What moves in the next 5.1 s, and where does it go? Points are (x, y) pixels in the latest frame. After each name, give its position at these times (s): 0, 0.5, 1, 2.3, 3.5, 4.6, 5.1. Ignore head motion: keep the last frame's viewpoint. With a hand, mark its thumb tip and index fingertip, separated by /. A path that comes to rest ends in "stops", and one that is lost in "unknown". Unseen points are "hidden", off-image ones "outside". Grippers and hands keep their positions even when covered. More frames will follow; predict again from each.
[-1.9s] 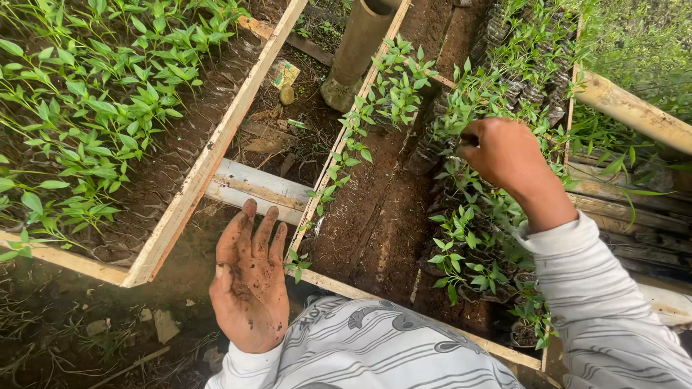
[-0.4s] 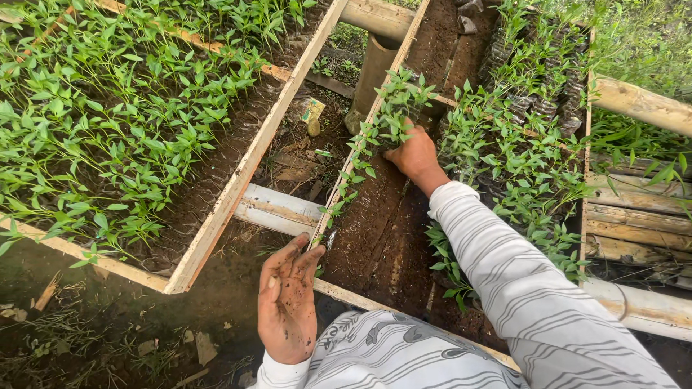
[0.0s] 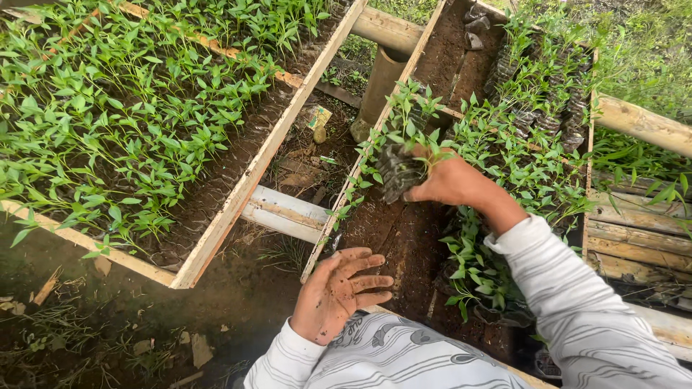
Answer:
bunch of seedlings in black plastic bags: (400, 173) (339, 260) (298, 268) (253, 289) (378, 211) (429, 207) (429, 207)
bunch of seedlings in black plastic bags: (426, 113) (426, 113) (426, 113) (426, 113) (426, 113) (407, 116) (411, 115)
left hand: (338, 255)/(368, 251) (295, 252)/(343, 234) (262, 249)/(305, 231) (209, 290)/(257, 258) (300, 244)/(313, 207) unknown
right hand: (403, 197)/(397, 162) (369, 258)/(335, 205) (314, 256)/(304, 250) (250, 279)/(249, 261) (367, 244)/(380, 181) (405, 145)/(407, 124) (414, 136)/(420, 109)

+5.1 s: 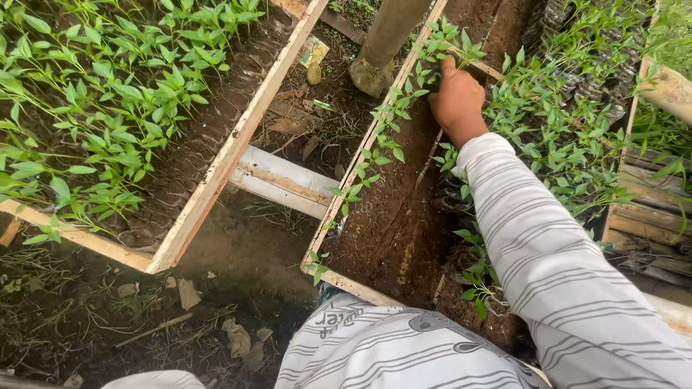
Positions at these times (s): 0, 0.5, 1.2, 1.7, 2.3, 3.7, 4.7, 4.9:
bunch of seedlings in black plastic bags: (435, 67) (431, 103) (325, 241) (264, 272) (219, 268) (271, 233) (365, 202) (360, 203)
single seedling in a small plastic bag: hidden hidden hidden hidden (376, 155) (447, 31) stops
single seedling in a small plastic bag: hidden hidden hidden hidden hidden (425, 71) (403, 176) (390, 185)
right hand: (437, 95)/(448, 62) (439, 136)/(441, 91) (379, 258)/(355, 227) (286, 300)/(265, 279) (405, 159)/(408, 165) (417, 78)/(429, 87) (414, 160)/(396, 170) (392, 164)/(382, 174)

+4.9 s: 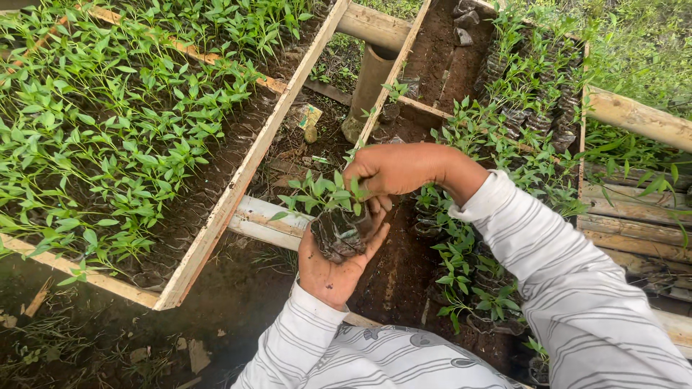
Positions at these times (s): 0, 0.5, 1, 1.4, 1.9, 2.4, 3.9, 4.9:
bunch of seedlings in black plastic bags: (338, 233) (321, 238) (316, 232) (315, 255) (295, 293) (277, 318) (259, 332) (303, 249)
single seedling in a small plastic bag: (361, 214) (342, 222) (337, 212) (333, 232) (314, 270) (294, 290) (270, 304) (322, 230)
single seedling in a small plastic bag: (389, 110) (389, 110) (392, 112) (344, 225) (302, 278) (236, 365) (417, 145) hidden
left hand: (326, 214)/(354, 199) (300, 219)/(338, 210) (295, 216)/(329, 191) (294, 238)/(334, 218) (269, 274)/(312, 253) (244, 314)/(283, 280) (235, 320)/(275, 287) (286, 225)/(319, 212)
right hand: (359, 196)/(353, 205) (402, 121)/(406, 127) (411, 115)/(408, 118) (365, 196)/(356, 209) (309, 257)/(319, 221) (288, 283)/(299, 246) (421, 138)/(419, 119) (408, 144)/(401, 140)

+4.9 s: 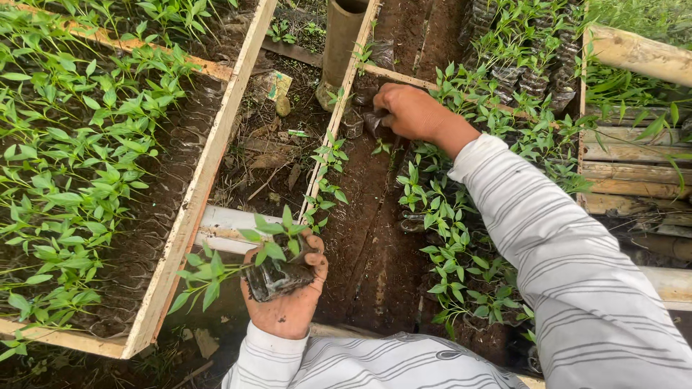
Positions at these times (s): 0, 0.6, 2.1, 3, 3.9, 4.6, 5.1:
bunch of seedlings in black plastic bags: (277, 274) (296, 274) (303, 331) (329, 337) (298, 295) (301, 277) (319, 244)
single seedling in a small plastic bag: (295, 249) (316, 247) (327, 302) (355, 320) (369, 99) stops
single seedling in a small plastic bag: (376, 122) (338, 222) (412, 236) hidden hidden hidden hidden
single seedling in a small plastic bag: (351, 124) (351, 124) (351, 124) (351, 124) (351, 124) (352, 119) (353, 202)
left hand: (252, 252)/(290, 227) (270, 261)/(309, 228) (281, 310)/(317, 283) (312, 312)/(339, 292) (292, 264)/(306, 253) (285, 255)/(306, 244) (293, 230)/(316, 204)
right hand: (386, 125)/(378, 120) (346, 210)/(322, 203) (418, 246)/(421, 217) (354, 369)/(337, 319) (369, 93)/(388, 84) (348, 137)/(355, 115) (349, 209)/(353, 179)

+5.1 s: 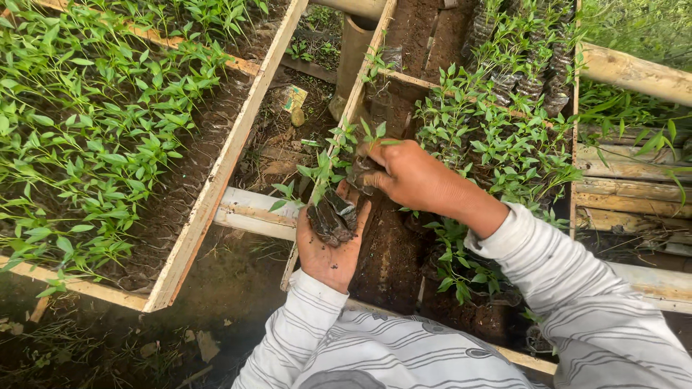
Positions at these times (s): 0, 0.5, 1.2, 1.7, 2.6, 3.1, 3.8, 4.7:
bunch of seedlings in black plastic bags: (331, 219) (326, 222) (306, 229) (319, 231) (336, 300) (357, 292) (408, 253) (417, 239)
single seedling in a small plastic bag: (364, 173) (346, 197) (325, 206) (337, 211) hidden hidden hidden hidden
single seedling in a small plastic bag: hidden hidden (359, 137) (357, 172) (360, 271) hidden hidden hidden
left hand: (308, 202)/(329, 184) (303, 202)/(333, 190) (292, 206)/(317, 185) (299, 209)/(325, 188) (308, 268)/(329, 243) (311, 274)/(333, 243) (380, 227)/(394, 215) (390, 227)/(394, 217)
right hand: (361, 178)/(365, 155) (359, 193)/(346, 179) (366, 147)/(360, 125) (358, 183)/(357, 162) (338, 294)/(350, 247) (337, 341)/(372, 248) (403, 274)/(420, 223) (422, 244)/(423, 216)

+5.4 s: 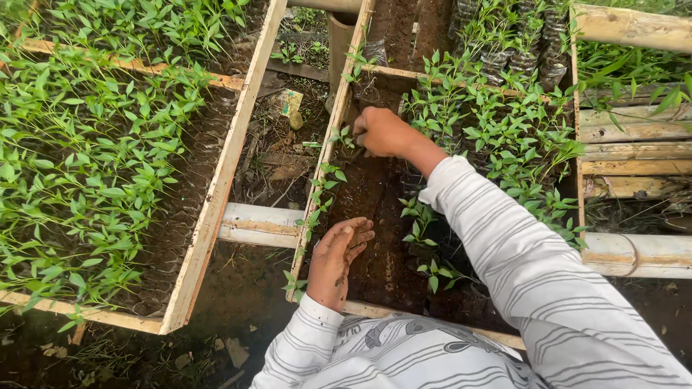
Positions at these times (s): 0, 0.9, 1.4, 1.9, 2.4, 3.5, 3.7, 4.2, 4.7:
single seedling in a small plastic bag: (353, 145) (352, 236) (292, 281) (293, 276) (294, 266) (284, 292) (296, 291) (273, 317) (273, 294)
single seedling in a small plastic bag: hidden hidden (343, 158) (343, 166) (299, 252) (293, 272) (308, 272) (287, 297) (276, 271)
single seedling in a small plastic bag: hidden hidden hidden hidden hidden (337, 174) (332, 185) (286, 250) (283, 241)
left hand: (348, 232)/(361, 216) (339, 245)/(340, 222) (257, 250)/(293, 269) (284, 248)/(294, 238) (275, 239)/(296, 224) (272, 264)/(290, 261) (289, 258)/(309, 245) (274, 281)/(290, 272) (254, 276)/(264, 252)
right hand: (358, 139)/(356, 136) (344, 226)/(342, 219) (349, 160)/(344, 155) (347, 150)/(351, 159) (305, 251)/(305, 253) (343, 164)/(342, 166) (337, 171)/(337, 179) (296, 273)/(285, 228) (284, 254)/(274, 231)

